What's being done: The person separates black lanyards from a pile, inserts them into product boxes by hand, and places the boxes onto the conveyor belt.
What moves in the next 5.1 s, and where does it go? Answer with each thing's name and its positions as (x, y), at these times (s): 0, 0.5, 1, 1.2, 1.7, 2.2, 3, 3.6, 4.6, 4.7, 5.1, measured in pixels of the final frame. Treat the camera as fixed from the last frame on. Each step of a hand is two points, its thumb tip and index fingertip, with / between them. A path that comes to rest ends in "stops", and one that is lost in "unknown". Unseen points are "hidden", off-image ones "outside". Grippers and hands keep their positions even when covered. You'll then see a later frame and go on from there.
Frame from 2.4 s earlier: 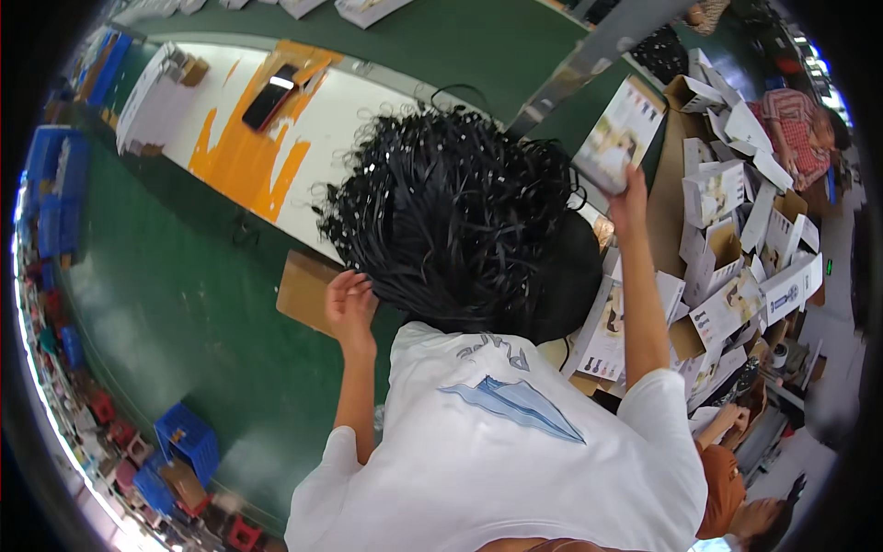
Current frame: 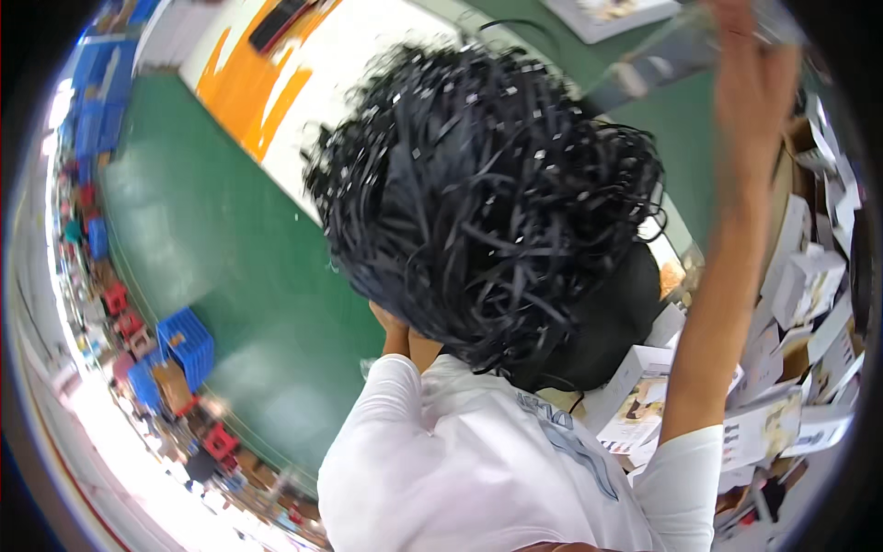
black lanyard: hidden hidden hidden hidden hidden (446, 459) (527, 504) outside outside outside (686, 519)
left hand: (403, 305)/(378, 308) (397, 219)/(375, 203) (426, 213)/(429, 187) (416, 230)/(425, 207) (387, 285)/(407, 268) (419, 432)/(441, 425) (574, 355)/(579, 372) unknown
right hand: (718, 23)/(735, 11) outside (687, 51)/(724, 61) (507, 209)/(568, 198) (465, 325)/(470, 326) (425, 449)/(441, 465) outside (610, 538)/(608, 504) outside (649, 542)/(631, 522) (679, 526)/(660, 495)

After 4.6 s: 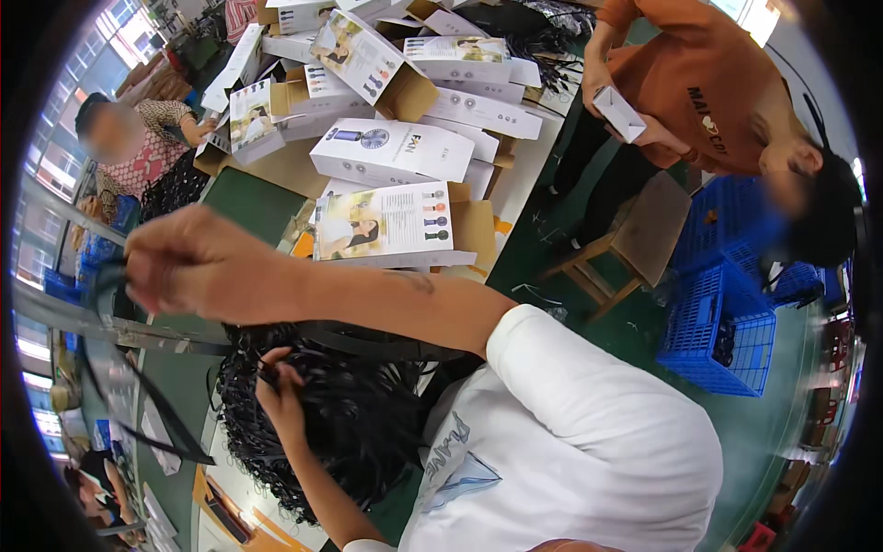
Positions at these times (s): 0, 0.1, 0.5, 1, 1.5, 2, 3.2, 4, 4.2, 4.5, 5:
black lanyard: (108, 324) (134, 314) (195, 244) (199, 327) (152, 384) (287, 351) (262, 365) (282, 375) (316, 364) (318, 315) (305, 329)
left hand: (285, 366)/(284, 350) (276, 366)/(276, 351) (279, 354)/(278, 348) (290, 360)/(286, 355) (265, 358)/(236, 330) (283, 351)/(276, 340) (237, 357)/(244, 365) (272, 366)/(277, 374) (274, 354)/(277, 360) (269, 346)/(275, 344) (301, 344)/(291, 334)
right hand: (146, 294)/(168, 314) (175, 305)/(196, 323) (200, 241)/(217, 280) (201, 303)/(216, 321) (159, 217)/(184, 216) (296, 348)/(288, 325) (279, 383)/(282, 375) (304, 390)/(303, 379) (320, 364)/(321, 356) (316, 324)/(319, 318) (305, 325)/(302, 315)

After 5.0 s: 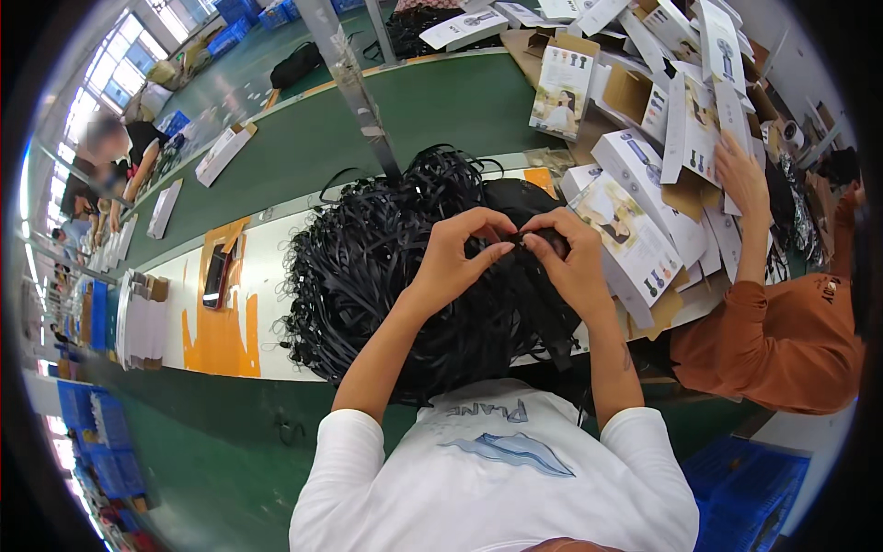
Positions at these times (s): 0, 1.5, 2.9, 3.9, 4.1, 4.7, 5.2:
black lanyard: (524, 240) (540, 221) (605, 207) (576, 295) (517, 333) (537, 358) (476, 391)
left hand: (509, 246)/(508, 231) (511, 238)/(510, 227) (441, 173)/(443, 158) (567, 296)/(570, 284) (486, 314)/(489, 292) (432, 419)/(433, 405) (498, 386)/(502, 373)
right hand: (528, 239)/(532, 229) (536, 217)/(537, 212) (612, 183)/(601, 179) (596, 258)/(561, 259) (536, 336)/(556, 340) (518, 367)/(531, 365) (460, 395)/(471, 389)

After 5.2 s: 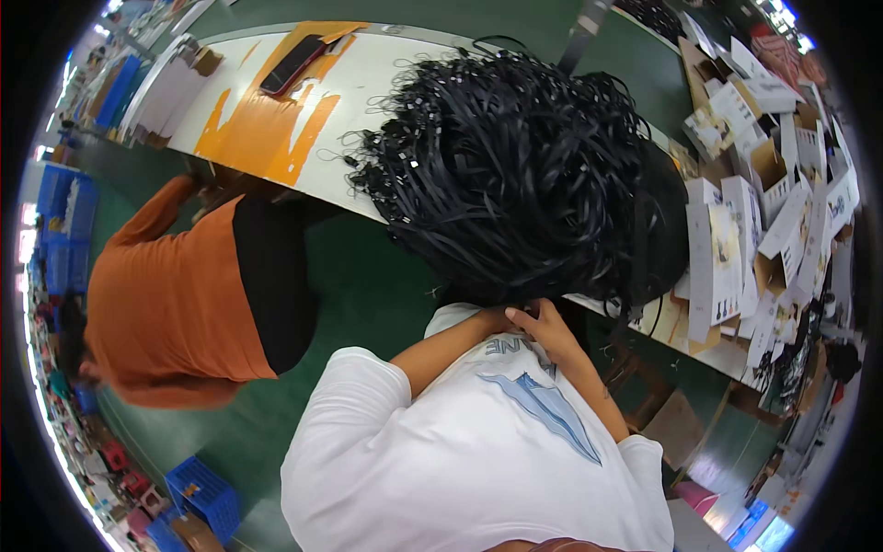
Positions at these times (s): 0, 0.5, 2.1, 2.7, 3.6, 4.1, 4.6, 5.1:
white fan product box: (715, 265) (715, 265) (715, 265) (715, 265) (715, 265) (715, 265) (715, 265) (702, 279)
black lanyard: (528, 312) (522, 292) (576, 199) (575, 207) (732, 370) (717, 407) (715, 335) (745, 363)
pile of black lanyards: (508, 172) (499, 165) (517, 117) (527, 114) stops
left hand: (531, 317)/(537, 307) (503, 287)/(508, 268) (426, 94)/(405, 84) outside/(429, 8) (626, 547)/(659, 540) outside (737, 512)/(731, 506) (733, 245)/(687, 160)
right hand: (513, 307)/(521, 307) (528, 261)/(539, 267) (585, 170)/(587, 182) (586, 172)/(590, 187) (743, 368)/(745, 333) (732, 402)/(737, 376) (722, 320)/(709, 323) (736, 345)/(739, 337)

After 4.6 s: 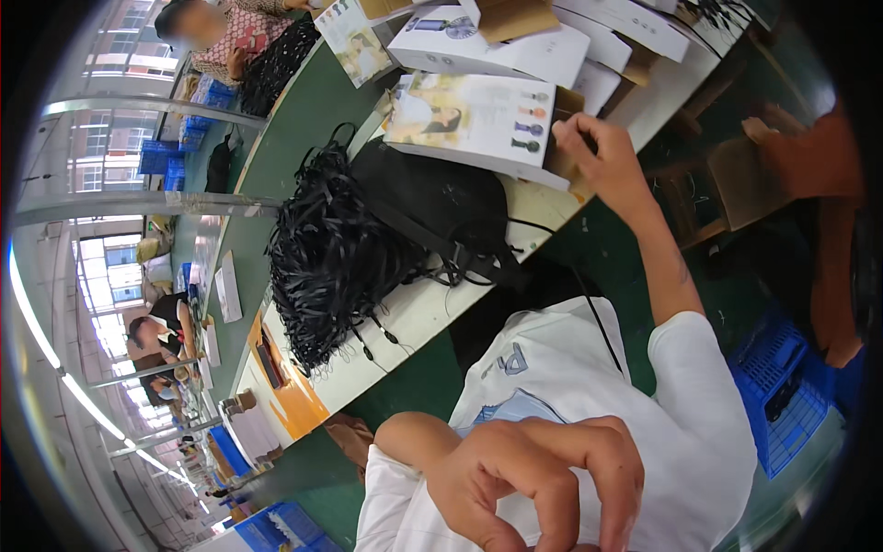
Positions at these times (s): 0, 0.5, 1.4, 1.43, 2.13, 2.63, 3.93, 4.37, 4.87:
white fan product box: (473, 124) (458, 185) (414, 286) (414, 288) (375, 297) (364, 256) (216, 171) stops
black lanyard: hidden hidden hidden hidden hidden hidden (310, 146) (347, 87) (407, 16)
left hand: outside (312, 268)/(307, 219) (403, 351)/(403, 311) (406, 353)/(405, 311) (414, 345)/(411, 306) (403, 325)/(400, 285) (302, 202)/(339, 199) (396, 276)/(395, 256) (395, 188)/(391, 148)
right hand: (556, 132)/(567, 146) (546, 169)/(549, 146) (438, 248)/(438, 243) (443, 258)/(438, 252) (318, 226)/(292, 222) (382, 225)/(355, 227) outside (386, 313)/(346, 242) (438, 7)/(401, 46)

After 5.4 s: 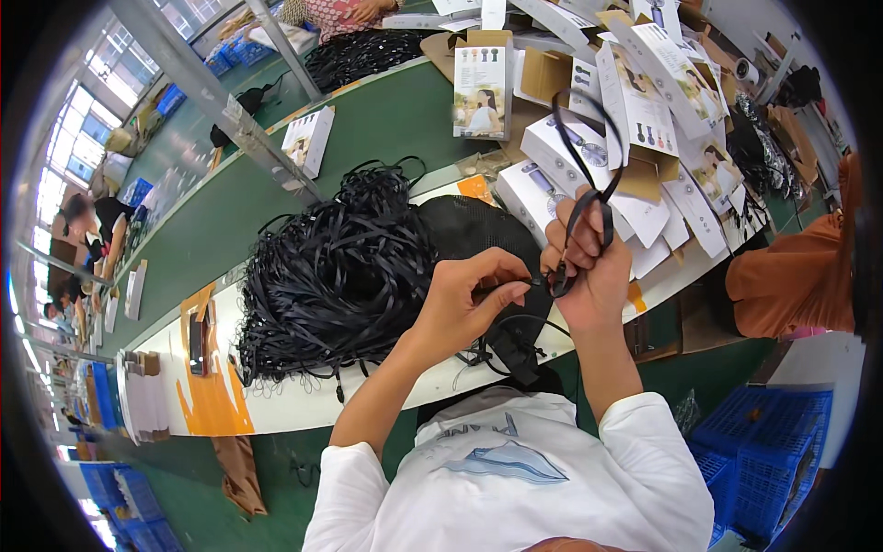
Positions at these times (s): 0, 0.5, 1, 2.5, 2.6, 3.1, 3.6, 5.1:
black lanyard: (586, 207) (617, 240) (564, 246) (488, 284) (478, 292) (491, 294) (473, 324) hidden
left hand: (521, 288)/(523, 279) (493, 295)/(491, 288) (507, 325)/(503, 315) (386, 294)/(417, 304) (387, 293)/(414, 307) (392, 309)/(402, 316) (306, 258)/(292, 240) (431, 332)/(432, 320)
right hand: (612, 199)/(601, 228) (635, 203)/(626, 222) (576, 207)/(573, 239) (462, 308)/(458, 287) (450, 322)/(444, 299) (449, 320)/(468, 302) (456, 338)/(466, 333) (463, 268)/(457, 218)

